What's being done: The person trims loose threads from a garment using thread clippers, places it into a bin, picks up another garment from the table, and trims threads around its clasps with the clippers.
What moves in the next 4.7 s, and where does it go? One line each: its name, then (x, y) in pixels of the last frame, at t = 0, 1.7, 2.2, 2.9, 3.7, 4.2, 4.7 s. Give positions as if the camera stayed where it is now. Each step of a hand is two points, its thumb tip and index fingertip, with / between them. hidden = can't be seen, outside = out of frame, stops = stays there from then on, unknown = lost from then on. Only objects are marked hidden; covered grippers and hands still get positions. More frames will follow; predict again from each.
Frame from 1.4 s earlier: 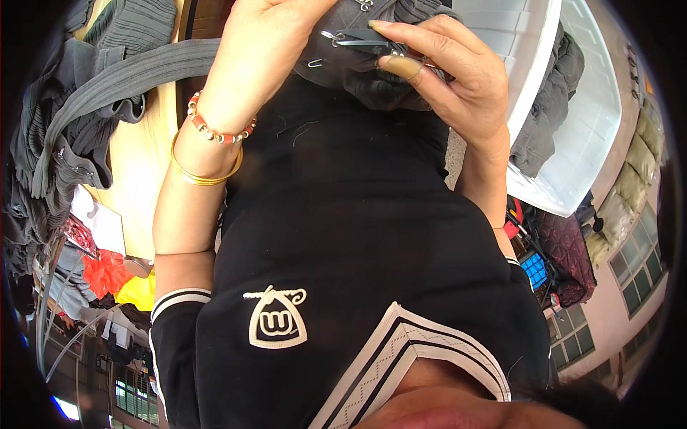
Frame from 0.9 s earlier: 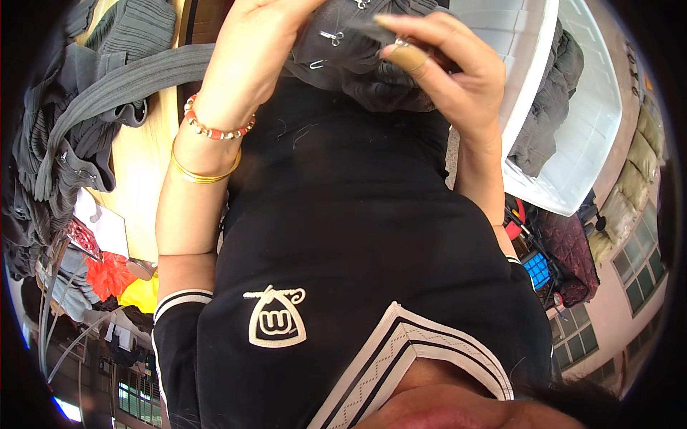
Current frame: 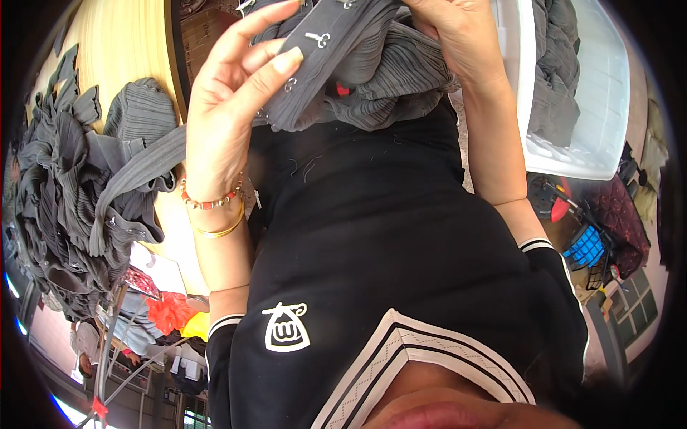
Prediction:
metal thread clippers: hidden (361, 43) (356, 49) (370, 69) (443, 48) (377, 43) (375, 45)
gray ribbed garment with clasps: (360, 70) hidden (332, 87) (323, 91) (354, 76) (348, 80) (347, 79)
right hand: outside (357, 62)/(351, 12) (352, 65)/(344, 19) (363, 73)/(331, 36) (388, 73)/(401, 52) (366, 58)/(365, 20) (366, 61)/(361, 21)

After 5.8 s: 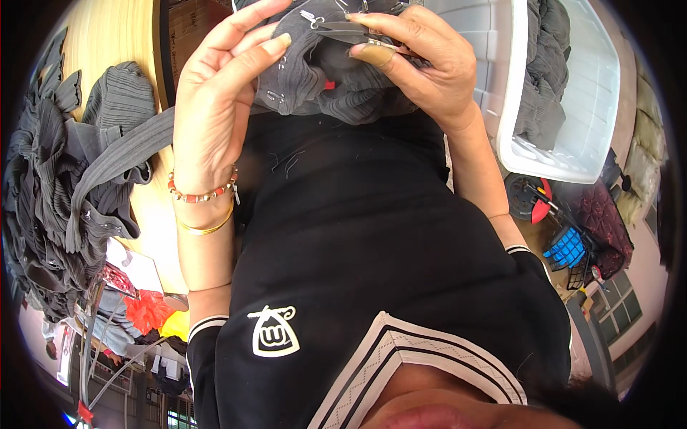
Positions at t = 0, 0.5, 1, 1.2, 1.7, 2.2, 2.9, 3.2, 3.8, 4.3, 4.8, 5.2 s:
metal thread clippers: (367, 35) (369, 29) (369, 45) (367, 46) (364, 47) (370, 23) (396, 17) (402, 16) (367, 42) (364, 36) stops
gray ribbed garment with clasps: (338, 71) (334, 70) (333, 76) (328, 78) (332, 77) (335, 76) (356, 67) (357, 66) (335, 88) (333, 82) stops
left hand: (268, 40)/outside (268, 35)/outside (273, 53)/outside (227, 63)/outside (282, 42)/outside (281, 34)/outside (276, 48)/(284, 4) (259, 40)/outside (253, 40)/outside stops
right hand: (356, 52)/(357, 12) (361, 46)/(362, 12) (368, 67)/(357, 30) (367, 68)/(354, 30) (358, 66)/(355, 23) (357, 46)/outside (351, 3)/(346, 8) (361, 19)/(361, 2) (346, 70)/(370, 28) (345, 60)/(358, 15) stops

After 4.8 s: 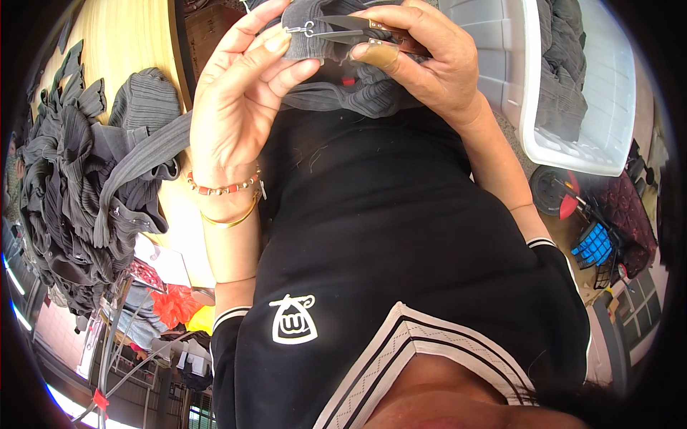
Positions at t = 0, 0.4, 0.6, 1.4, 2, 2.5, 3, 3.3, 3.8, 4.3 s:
metal thread clippers: (368, 31) (370, 30) (371, 29) (385, 29) (378, 32) stops
right hand: (353, 58)/(361, 13) (354, 57)/(360, 12) (356, 57)/(362, 12) (370, 52)/(372, 14) (364, 60)/(361, 15) (364, 61)/(362, 16) unknown

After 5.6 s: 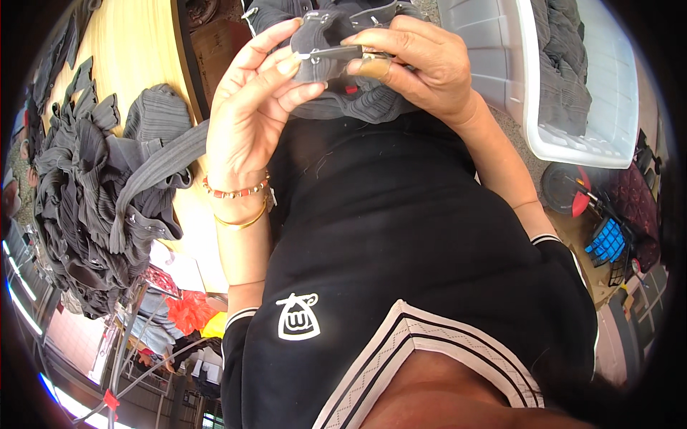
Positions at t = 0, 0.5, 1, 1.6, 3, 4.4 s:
metal thread clippers: (360, 54) (444, 27) (534, 84) hidden hidden (434, 12)
gray ribbed garment with clasps: (354, 94) (342, 45) (369, 92) (346, 68) hidden hidden
left hand: (280, 61)/(293, 25) (108, 136)/(106, 105) (105, 176)/(88, 148) (397, 62)/(413, 34) unknown
right hand: (359, 70)/(356, 41) (425, 32)/(428, 4) (503, 97)/(498, 88) (428, 74)/(414, 43) outside (434, 22)/(412, 30)

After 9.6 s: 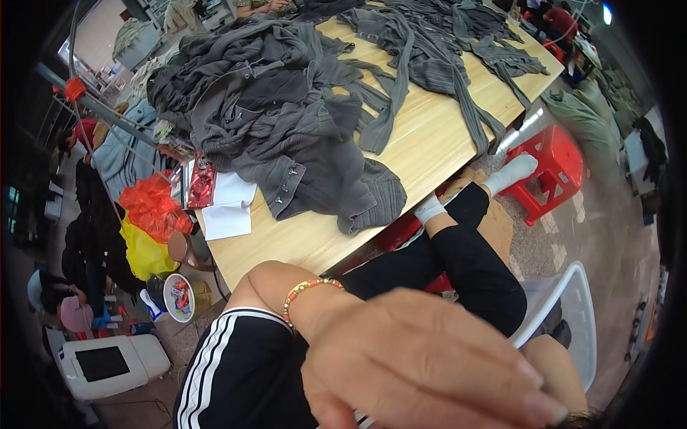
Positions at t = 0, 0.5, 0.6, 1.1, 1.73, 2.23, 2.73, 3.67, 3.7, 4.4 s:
metal thread clippers: hidden hidden hidden (415, 165) (466, 160) (445, 170) (499, 174) hidden hidden hidden
gray ribbed garment with clasps: (327, 182) (327, 182) (327, 182) (337, 171) (365, 170) (366, 169) (409, 167) (455, 247) (453, 246) (451, 278)
left hand: outside (400, 332)/(469, 292) (411, 221)/(430, 168) (329, 91)/(332, 83) (320, 152)/(323, 138) (336, 166)/(336, 159) (389, 189)/(394, 175) (411, 249)/(414, 250) (415, 234)/(424, 236) (401, 256)/(400, 254)

